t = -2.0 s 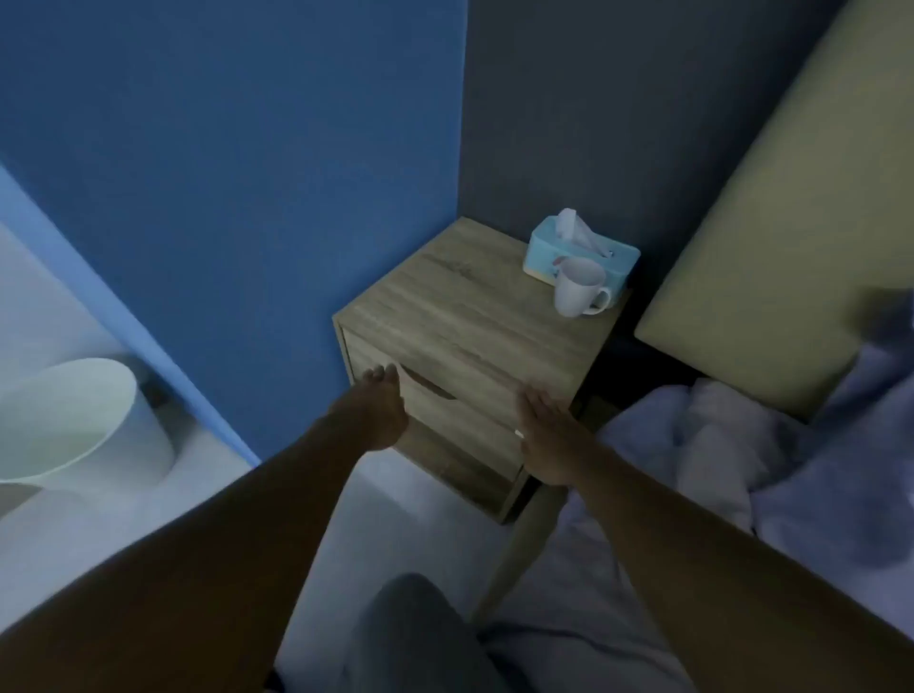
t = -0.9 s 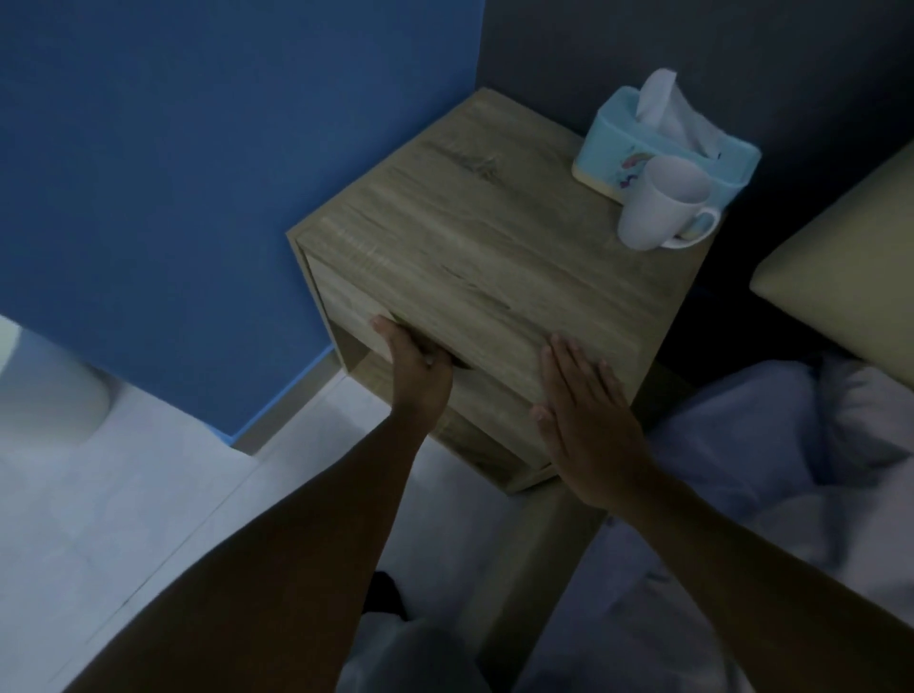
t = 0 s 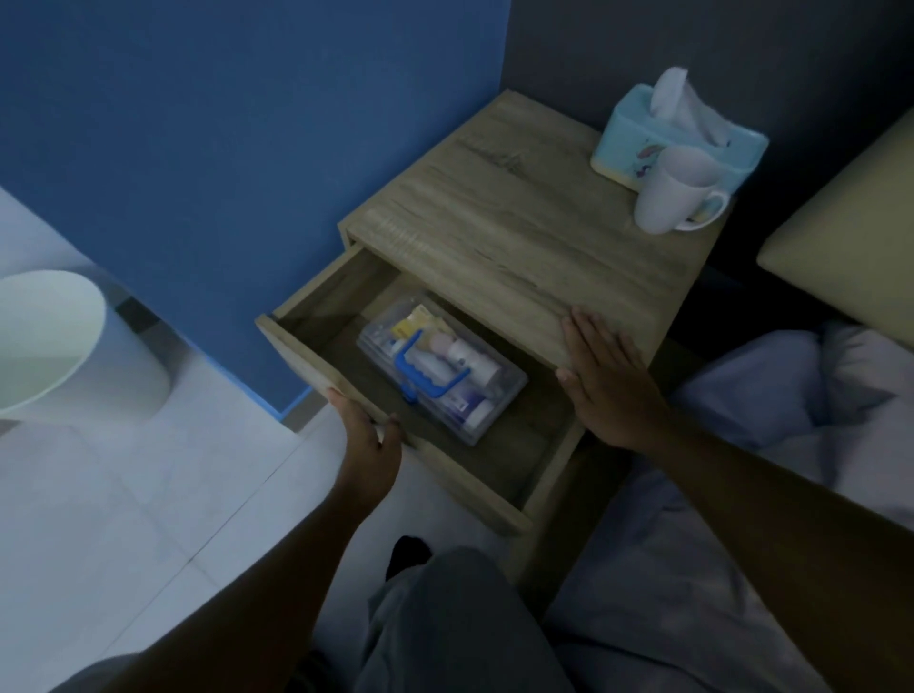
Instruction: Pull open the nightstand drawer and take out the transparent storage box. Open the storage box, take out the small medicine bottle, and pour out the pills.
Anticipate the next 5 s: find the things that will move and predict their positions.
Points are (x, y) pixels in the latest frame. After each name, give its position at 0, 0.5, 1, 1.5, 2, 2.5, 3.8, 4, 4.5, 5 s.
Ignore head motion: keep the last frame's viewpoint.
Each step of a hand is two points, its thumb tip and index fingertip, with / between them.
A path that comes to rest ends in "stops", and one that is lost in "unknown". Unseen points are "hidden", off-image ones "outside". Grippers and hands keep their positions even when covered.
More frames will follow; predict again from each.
wooden nightstand drawer: (417, 393) (409, 404) (436, 405) stops
transparent storage box with blue handle: (440, 369) (440, 369) (427, 384) (427, 386) (395, 278) (437, 195) (439, 186) (440, 183) (454, 196) (445, 192)
round pink bottle cap: (441, 344) (441, 344) (441, 344) (441, 344) (441, 344) (441, 344) (441, 344) (441, 344) (441, 344) (443, 158)
left hand: (400, 415)/(341, 369) (384, 432)/(309, 384) (386, 353)/(370, 324) (380, 341)/(367, 337) (320, 205)/(293, 226) (371, 140)/(343, 145) (425, 245)/(427, 240) (392, 222)/(391, 185) (397, 232)/(398, 165) (393, 233)/(399, 165)
right hand: (564, 369)/(570, 321) (542, 356)/(560, 316) (465, 400)/(496, 395) (465, 398)/(497, 392) (460, 260)/(498, 264) (499, 160)/(514, 207) (485, 252)/(520, 147) (493, 206)/(526, 137) (566, 126)/(571, 133) (456, 143)/(460, 151)

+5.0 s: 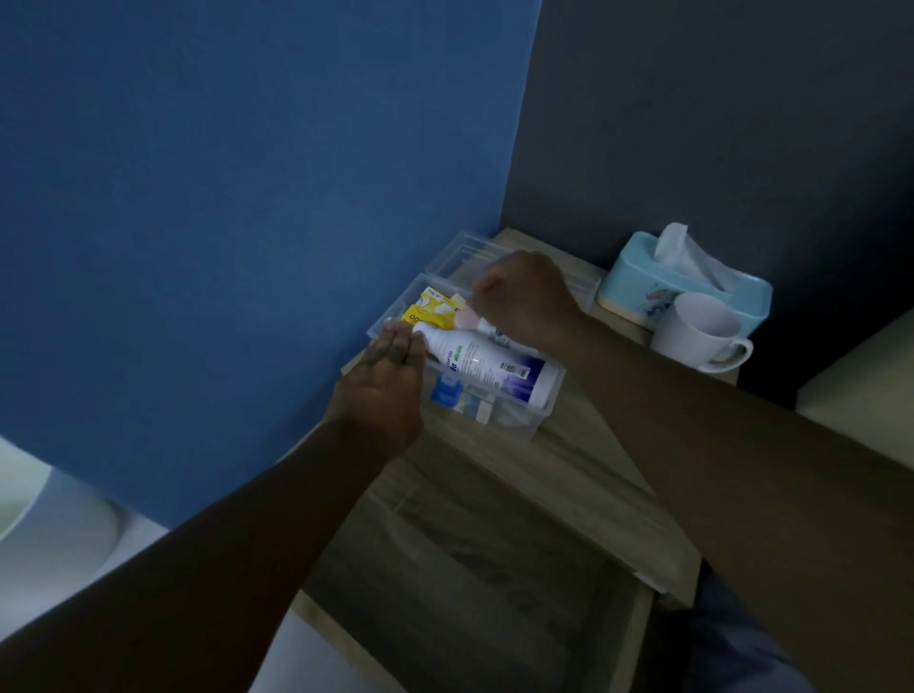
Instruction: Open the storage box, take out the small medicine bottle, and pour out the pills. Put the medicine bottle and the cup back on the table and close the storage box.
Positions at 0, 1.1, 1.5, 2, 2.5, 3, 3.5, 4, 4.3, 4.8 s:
small clear medicine bottle: hidden (492, 317) (578, 325) (612, 339) (636, 361) (631, 376) (646, 394) (608, 430) (606, 424) (599, 426)
round pink bottle cap: (467, 317) (513, 296) (657, 304) (696, 327) (717, 357) (696, 367) (765, 365) (681, 466) (660, 466) (661, 463)
left hand: (408, 388)/(417, 318) (470, 303)/(482, 289) (566, 317)/(615, 318) (609, 333)/(649, 338) (646, 354)/(687, 378) (648, 371)/(675, 389) (666, 402)/(641, 370) (630, 428)/(623, 419) (621, 422)/(611, 414) (608, 473)/(590, 429)
right hand: (478, 297)/(480, 303) (496, 307)/(485, 289) (593, 317)/(594, 277) (650, 336)/(630, 291) (657, 348)/(661, 349) (656, 367)/(637, 348) (719, 371)/(734, 357) (659, 474)/(663, 449) (652, 475)/(670, 428) (647, 475)/(688, 420)

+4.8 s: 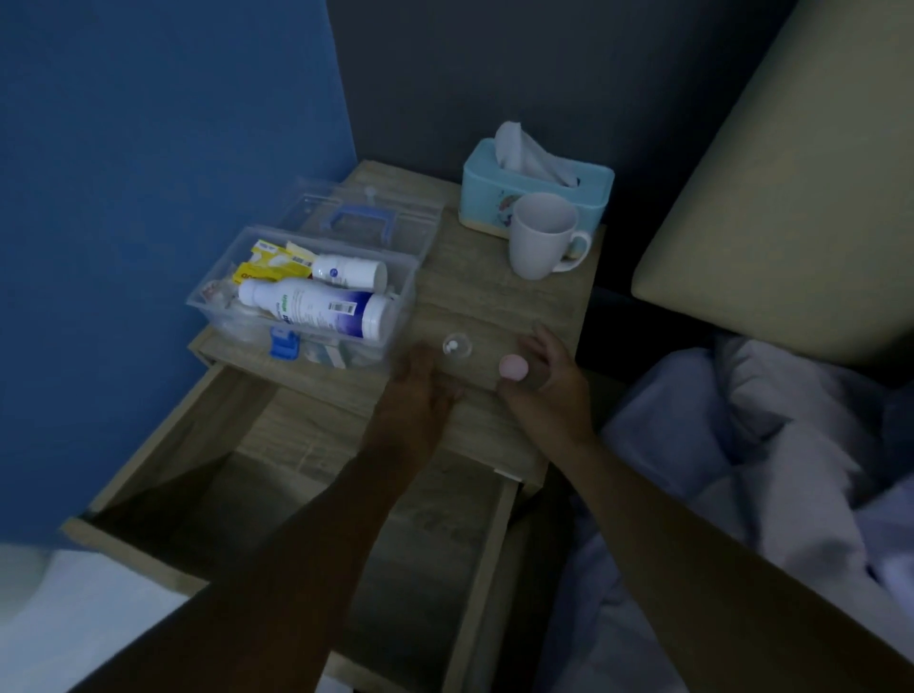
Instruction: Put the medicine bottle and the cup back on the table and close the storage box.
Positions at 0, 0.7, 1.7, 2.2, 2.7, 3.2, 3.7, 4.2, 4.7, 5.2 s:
transparent storage box with blue handle: (308, 297) (308, 297) (308, 297) (308, 297) (307, 298) (314, 298) (286, 296) (299, 297) stops
white mug: (543, 236) (535, 231) (502, 289) (507, 291) stops
left hand: (460, 389)/(443, 351) (445, 408)/(436, 366) (440, 415)/(436, 365) (426, 427)/(425, 366) (218, 356)/(195, 297) (228, 359)/(190, 285) (203, 340)/(143, 253) (266, 369)/(218, 261) (278, 357)/(234, 275) (265, 320)/(239, 265)
right hand: (501, 382)/(534, 322) (505, 246)/(564, 196) (480, 303)/(516, 256) (478, 303)/(538, 217) (391, 247)/(417, 198) (420, 145)/(454, 174) (341, 319)/(342, 268) (350, 330)/(349, 287) stops

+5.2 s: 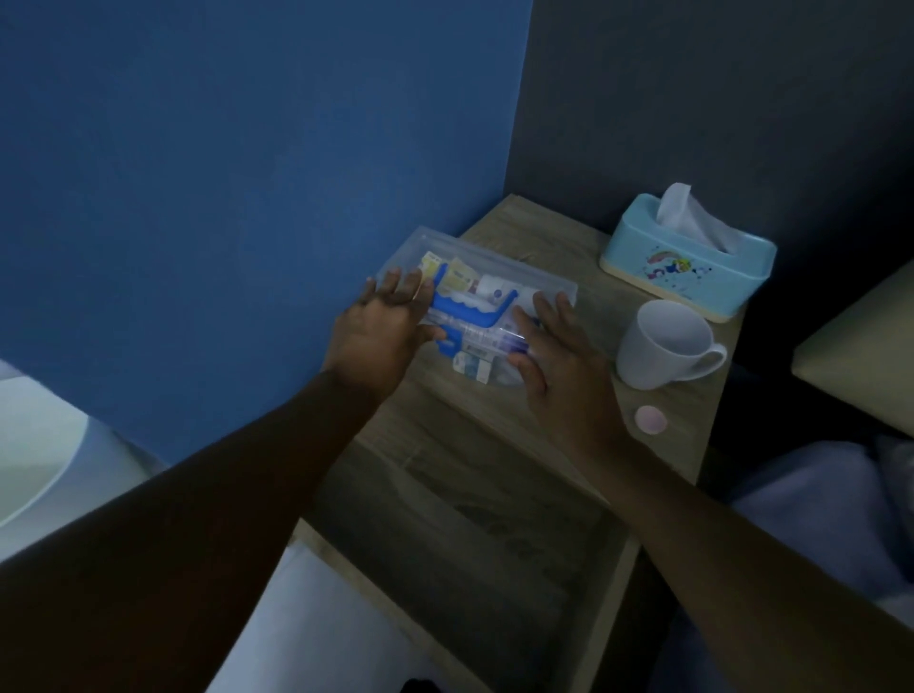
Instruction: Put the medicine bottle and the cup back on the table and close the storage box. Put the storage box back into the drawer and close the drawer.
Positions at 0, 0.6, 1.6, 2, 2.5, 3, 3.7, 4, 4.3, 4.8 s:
wooden nightstand drawer: (450, 532) (450, 532) (450, 532) (450, 532) (450, 532) (450, 532) (413, 564) (442, 525) (469, 488) (481, 459)
transparent storage box with blue handle: (471, 307) (475, 307) (444, 455) (445, 512) (451, 505) (444, 514) (444, 514) (444, 514) (444, 514) hidden
left hand: (441, 325)/(426, 272) (440, 278)/(407, 259) (369, 385)/(352, 384) (382, 470)/(371, 455) (395, 468)/(386, 461) (373, 509)/(362, 465) (375, 568)/(332, 516) (409, 525)/(371, 483) (447, 471)/(399, 438) (479, 424)/(424, 406)
right hand: (521, 348)/(523, 311) (544, 296)/(559, 290) (547, 468)/(549, 479) (517, 547)/(526, 537) (518, 527)/(524, 519) (545, 538)/(534, 519) (598, 504)/(598, 463) (604, 502)/(596, 465) stops

